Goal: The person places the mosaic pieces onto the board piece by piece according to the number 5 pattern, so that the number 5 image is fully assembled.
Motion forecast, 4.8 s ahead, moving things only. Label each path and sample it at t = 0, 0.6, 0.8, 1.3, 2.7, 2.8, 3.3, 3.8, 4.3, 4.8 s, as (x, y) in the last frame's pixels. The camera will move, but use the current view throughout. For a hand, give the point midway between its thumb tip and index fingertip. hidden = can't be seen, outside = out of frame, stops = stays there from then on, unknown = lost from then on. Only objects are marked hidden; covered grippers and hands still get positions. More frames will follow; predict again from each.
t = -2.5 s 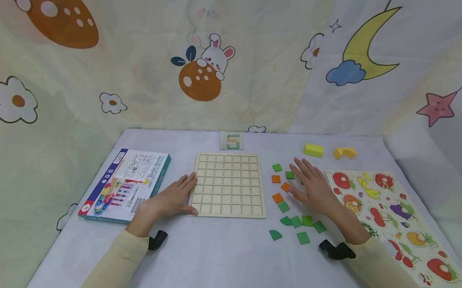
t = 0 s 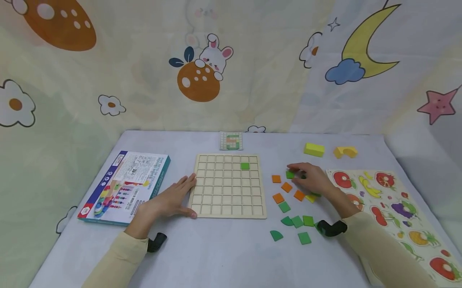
light green square tile: (290, 174) (256, 165) (240, 165) (237, 166) stops
light green square tile: (317, 191) (317, 191) (317, 191) (317, 191) (317, 191) (316, 189) (260, 166) (226, 165) stops
dark green quarter-circle tile: (304, 179) (304, 179) (304, 179) (304, 179) (304, 179) (304, 179) (304, 179) (304, 179) (304, 179) (290, 174)
right hand: (292, 173) (257, 162) (240, 162) (236, 164) (319, 190) (318, 188) (262, 165) (226, 163) (229, 163) (285, 169)

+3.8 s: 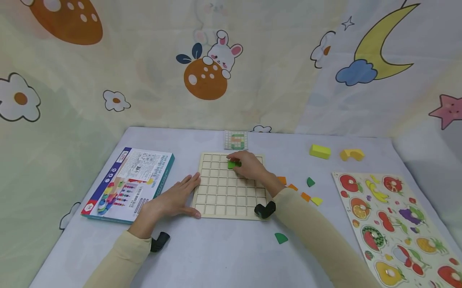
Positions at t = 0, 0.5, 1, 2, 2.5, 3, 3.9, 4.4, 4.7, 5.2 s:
dark green quarter-circle tile: (310, 182) (310, 182) (296, 176) (269, 165) (225, 163) stops
orange square tile: (282, 180) (282, 180) (282, 180) (282, 180) (282, 180) (282, 180) (282, 180) (282, 180) (282, 179) (233, 170)
right hand: (231, 163) (235, 163) (292, 171) (270, 163) (224, 161) (222, 163) (279, 170) (284, 179) (282, 177) (232, 170)

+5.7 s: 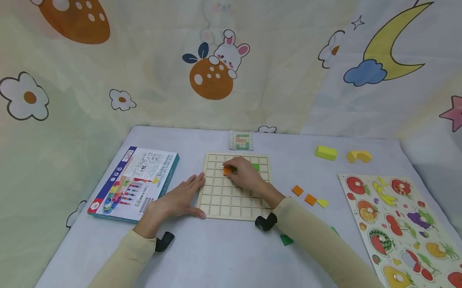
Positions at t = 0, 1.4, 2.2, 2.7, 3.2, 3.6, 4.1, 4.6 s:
orange square tile: (297, 190) (297, 190) (297, 190) (294, 188) (239, 177) (227, 180) stops
right hand: (226, 170) (233, 172) (295, 183) (294, 186) (238, 177) (226, 180) (226, 181) (264, 185)

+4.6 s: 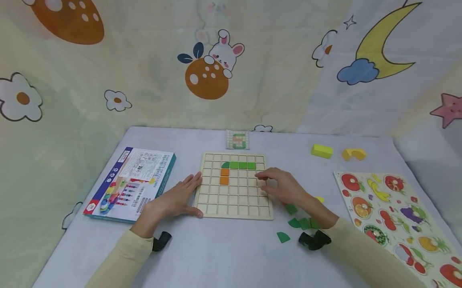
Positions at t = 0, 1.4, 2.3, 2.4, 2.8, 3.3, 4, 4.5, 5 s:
orange square tile: hidden (280, 194) (233, 180) stops
orange square tile: (306, 197) (306, 197) (306, 197) (306, 197) (306, 197) (302, 193) (295, 187) (245, 181) (243, 180)
right hand: (260, 183) (279, 194) (231, 180) (232, 180) (242, 180) (299, 188) (293, 186) (243, 181) (241, 180)

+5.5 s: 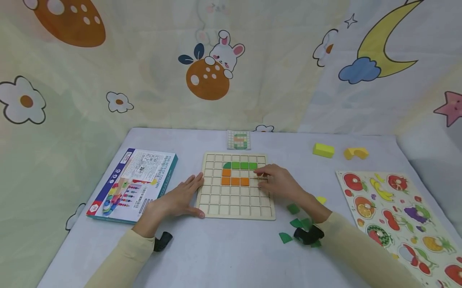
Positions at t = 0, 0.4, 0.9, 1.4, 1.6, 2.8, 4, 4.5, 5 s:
yellow quarter-circle tile: (321, 200) (321, 200) (320, 200) (295, 188) (271, 185) (254, 182) stops
dark green square tile: (293, 209) (293, 209) (293, 209) (293, 209) (293, 209) (293, 209) (262, 191) (254, 190) (254, 191)
right hand: (259, 179) (312, 195) (320, 201) (295, 188) (272, 184) (272, 182) (262, 191) (253, 191) (259, 190)

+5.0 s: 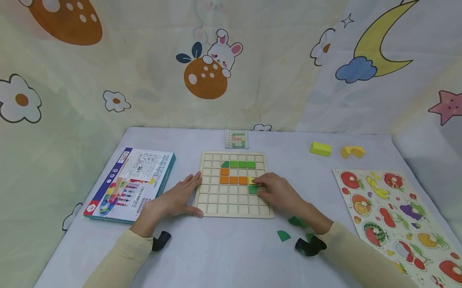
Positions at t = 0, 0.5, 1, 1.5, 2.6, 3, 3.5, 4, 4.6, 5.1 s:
dark green square tile: (305, 222) (305, 222) (305, 222) (271, 198) (253, 199) stops
dark green quarter-circle tile: (295, 221) (295, 221) (295, 221) (295, 221) (295, 221) (295, 221) (285, 212) (256, 208) stops
right hand: (257, 189) (296, 204) (304, 224) (271, 200) (277, 204) (292, 222) (283, 212) (254, 209) (252, 209) (280, 198)

